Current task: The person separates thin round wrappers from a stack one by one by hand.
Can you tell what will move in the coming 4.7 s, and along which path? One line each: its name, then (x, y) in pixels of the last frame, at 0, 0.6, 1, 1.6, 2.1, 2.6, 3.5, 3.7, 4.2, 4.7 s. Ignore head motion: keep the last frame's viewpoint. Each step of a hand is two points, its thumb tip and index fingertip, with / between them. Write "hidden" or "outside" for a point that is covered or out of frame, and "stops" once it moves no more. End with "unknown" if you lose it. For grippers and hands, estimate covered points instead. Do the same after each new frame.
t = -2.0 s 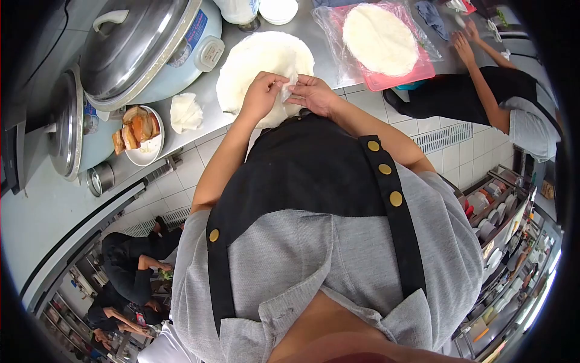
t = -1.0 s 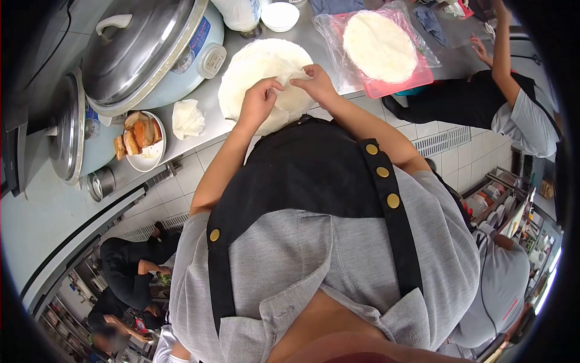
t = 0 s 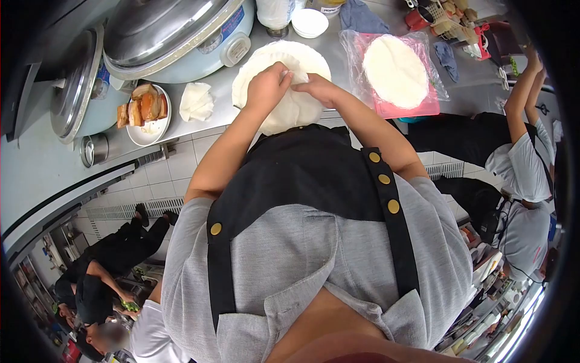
thin round white wrapper: (290, 100) (291, 106) (293, 102) (295, 96) (292, 93) (288, 95) (266, 73) (251, 79) (215, 91) (209, 90)
left hand: (289, 75)/(287, 72) (298, 95)/(297, 89) (295, 81)/(292, 78) (300, 76)/(296, 69) (279, 64)/(277, 63) (275, 76)/(292, 71) (247, 79)/(250, 59) (227, 93)/(225, 72) (186, 114)/(176, 89) (199, 114)/(211, 88)
right hand: (292, 88)/(289, 81) (297, 101)/(294, 98) (302, 99)/(302, 97) (307, 89)/(313, 86) (314, 90)/(321, 95) (300, 71)/(303, 74) (289, 81)/(296, 58) unknown

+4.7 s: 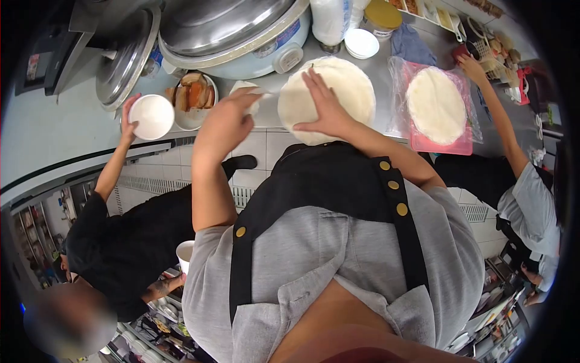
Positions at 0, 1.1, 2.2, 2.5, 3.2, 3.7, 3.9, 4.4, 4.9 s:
thin round white wrapper: (260, 98) (437, 105) stops
thin round white wrapper: (326, 102) (326, 102) (331, 114) (334, 116) (331, 120) stops
left hand: (247, 116)/(261, 95) (419, 113)/(429, 116) (329, 109)/(327, 105) (338, 114)/(327, 102) (323, 107)/(320, 107) (316, 100)/(315, 99) (320, 104)/(320, 97) (317, 106)/(317, 107) (316, 103)/(317, 105)
right hand: (297, 122)/(307, 75) (450, 143)/(447, 131) (338, 100)/(336, 104) (335, 106)/(331, 106) (326, 107)/(329, 114) (327, 107)/(328, 109) (329, 104)/(328, 106) (324, 105)/(326, 114) (321, 114)/(325, 115)

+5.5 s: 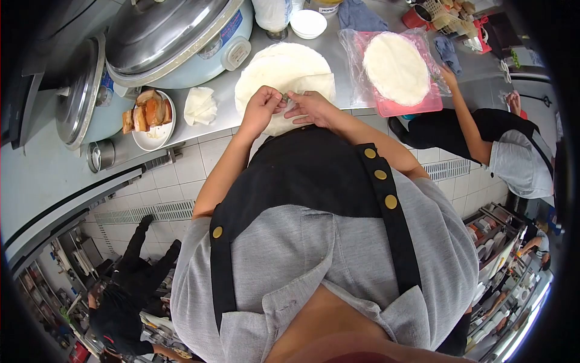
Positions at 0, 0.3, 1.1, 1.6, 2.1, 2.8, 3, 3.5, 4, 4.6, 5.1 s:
thin round white wrapper: (288, 101) (288, 100) (292, 95) (290, 97) (291, 90) (282, 92) stops
small green leaf strip: (285, 98) (285, 93) (290, 99) (294, 100) (301, 100) (200, 100) (200, 95) stops
left hand: (278, 94)/(280, 97) (275, 98)/(277, 102) (284, 95)/(287, 93) (286, 97)/(287, 94) (293, 97)/(294, 94) (191, 106)/(188, 106) (204, 102)/(196, 100) (261, 82)/(245, 69) (268, 68)/(262, 68) (295, 115)/(291, 109) (305, 98)/(299, 95)
right hand: (287, 91)/(293, 105) (291, 88)/(294, 96) (290, 92)/(287, 96) (299, 90)/(293, 97) (294, 87)/(290, 87) (293, 91)/(294, 89) (296, 93)/(294, 89) (301, 92)/(300, 90) (299, 85)/(296, 87) (309, 94)/(303, 100) (305, 104)/(303, 100)

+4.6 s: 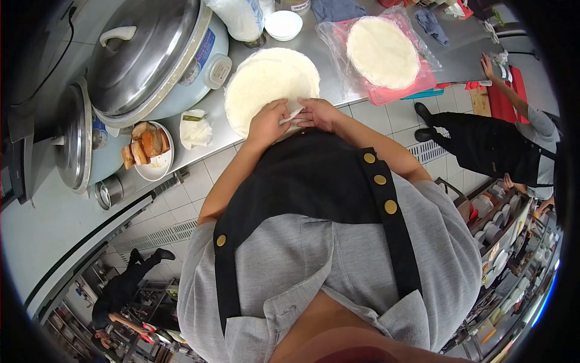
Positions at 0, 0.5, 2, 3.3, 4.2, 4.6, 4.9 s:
thin round white wrapper: (270, 101) (273, 101) (277, 101) (279, 105) (283, 105) stops
left hand: (288, 122)/(283, 117) (294, 103)/(288, 101) (280, 97)/(277, 96) (285, 109)/(280, 107) (282, 109)/(285, 105) (279, 105)/(283, 98) (284, 106)/(289, 99)
right hand: (299, 97)/(294, 104) (296, 109)/(293, 105) (291, 99)/(297, 101) (287, 95)/(292, 83) (293, 109)/(299, 87) (294, 109)/(304, 84) (289, 102)/(295, 95)

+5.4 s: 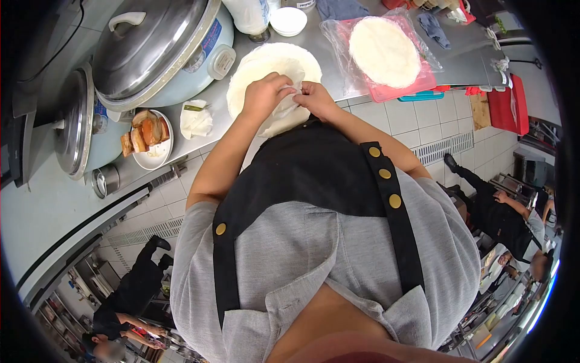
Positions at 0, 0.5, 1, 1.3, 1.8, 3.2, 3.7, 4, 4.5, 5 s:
left hand: (294, 90)/(285, 87) (292, 90)/(287, 88) (289, 85)/(285, 82) (283, 83)/(287, 79) (290, 86)/(283, 82) (289, 86)/(282, 85) (290, 86)/(288, 82) (283, 79)/(281, 78) (279, 81)/(271, 82) (281, 85)/(278, 81)
right hand: (293, 98)/(293, 98) (296, 95)/(303, 98) (296, 93)/(298, 97) (298, 87)/(303, 95) (298, 86)/(301, 90) (295, 91)/(297, 94) (290, 95)/(296, 90) (291, 96)/(292, 95) (284, 95)/(284, 93) (282, 91)/(284, 89)

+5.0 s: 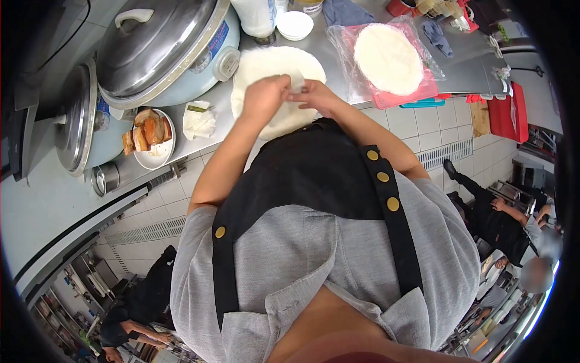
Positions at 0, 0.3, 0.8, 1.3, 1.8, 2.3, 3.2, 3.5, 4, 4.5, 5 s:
thin round white wrapper: (283, 104) (295, 112) (297, 108) (296, 110) (298, 109) (299, 110) (299, 109) (298, 109) (279, 98) (289, 121) (294, 115)
left hand: (287, 90)/(284, 85) (300, 98)/(297, 95) (293, 91)/(291, 91) (308, 98)/(300, 91) (304, 93)/(299, 92) (296, 96)/(294, 96) (302, 99)/(303, 96) (285, 94)/(287, 94) (279, 84)/(267, 74) (297, 109)/(293, 103) (304, 101)/(303, 93)
right hand: (287, 96)/(288, 93) (303, 111)/(306, 112) (311, 100)/(316, 103) (306, 104)/(307, 104) (312, 103)/(318, 108) (313, 102)/(321, 108) (311, 98)/(319, 101) (313, 97)/(315, 101) (273, 74)/(267, 80) (299, 107)/(297, 110) (306, 113)/(304, 114)

